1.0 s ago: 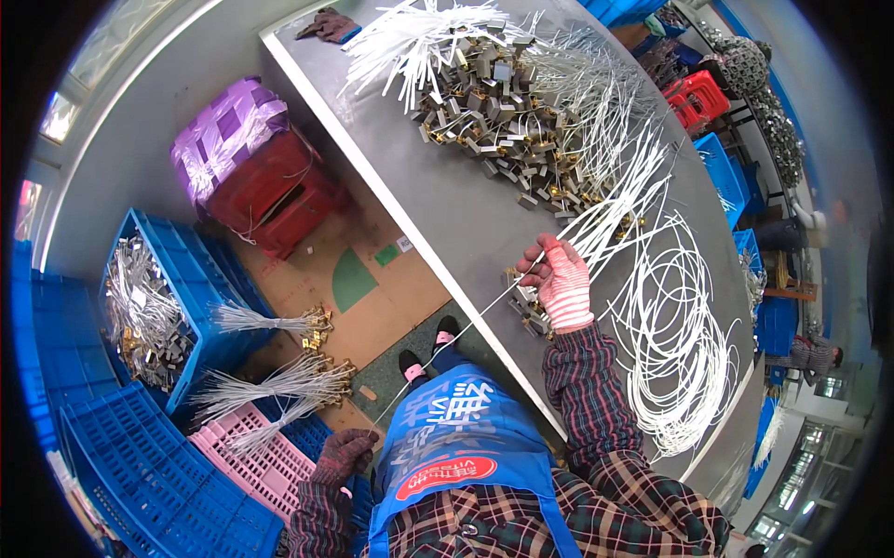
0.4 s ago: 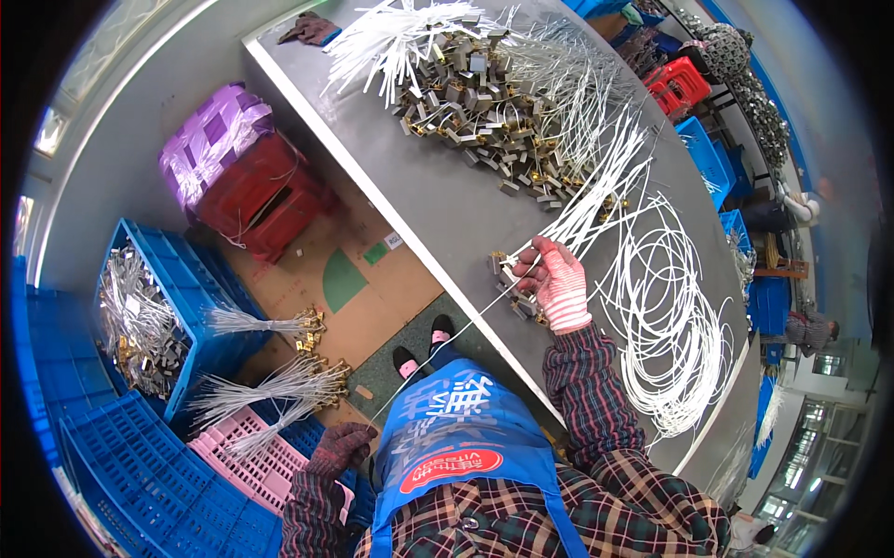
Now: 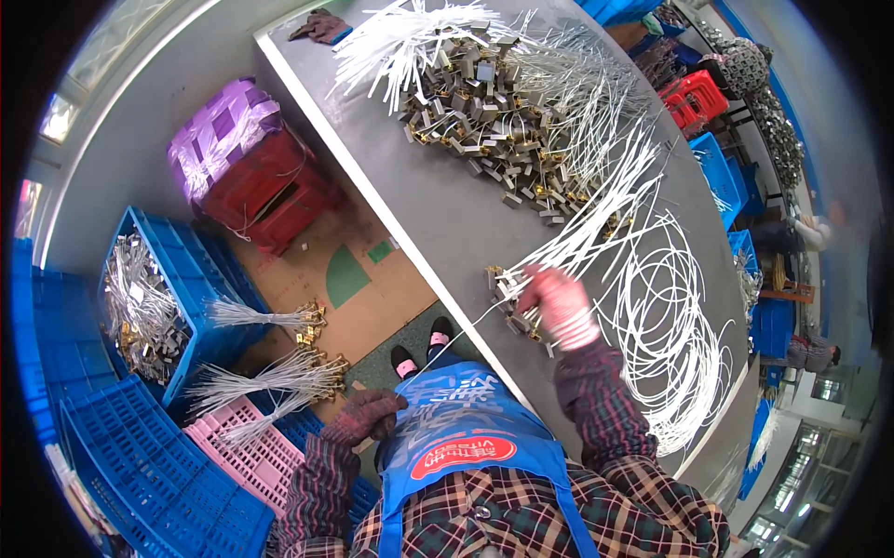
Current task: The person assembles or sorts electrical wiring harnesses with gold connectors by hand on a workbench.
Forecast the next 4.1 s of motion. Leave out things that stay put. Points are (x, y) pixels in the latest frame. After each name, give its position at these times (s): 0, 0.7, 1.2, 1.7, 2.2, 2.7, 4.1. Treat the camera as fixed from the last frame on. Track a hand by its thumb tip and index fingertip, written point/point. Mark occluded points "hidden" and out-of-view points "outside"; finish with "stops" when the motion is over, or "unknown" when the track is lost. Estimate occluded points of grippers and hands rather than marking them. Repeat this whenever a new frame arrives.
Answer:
thin wire with gold connector: (471, 326) (541, 277) (521, 281) (524, 288) (527, 287) (535, 258) hidden
white insulating sleeve: (594, 234) (615, 197) (601, 212) (610, 239) (611, 240) (601, 203) hidden
left hand: (396, 403)/(402, 408) (494, 321)/(491, 329) (476, 294)/(489, 316) (489, 318)/(484, 318) (484, 301)/(489, 308) (496, 270)/(502, 282) (527, 209)/(516, 197)
right hand: (546, 273)/(532, 272) (546, 267)/(536, 272) (523, 273)/(516, 282) (509, 294)/(503, 300) (507, 300)/(501, 300) (563, 300)/(556, 298) (613, 273)/(603, 278)

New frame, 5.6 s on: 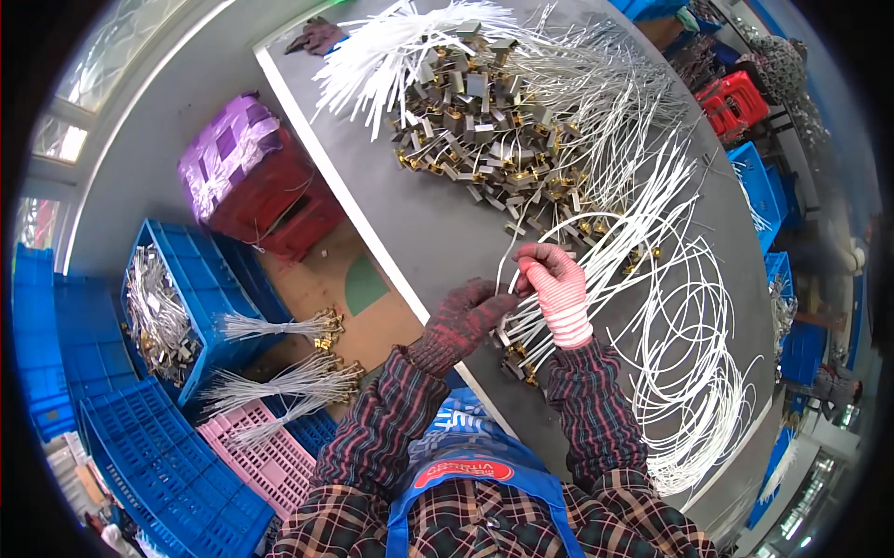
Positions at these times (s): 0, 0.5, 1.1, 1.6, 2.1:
thin wire with gold connector: (501, 265) (506, 278) (480, 299) (449, 350) (425, 359)
white insulating sleeve: (608, 215) (613, 215) (592, 236) (594, 229) (600, 232)
left hand: (507, 299)/(507, 299) (497, 310)/(499, 301) (464, 357)/(464, 346) (376, 457)/(375, 458) (357, 439)/(362, 439)
right hand: (527, 262)/(521, 256) (516, 281)/(506, 289) (489, 311)/(481, 310) (493, 299)/(483, 296) (514, 271)/(504, 265)

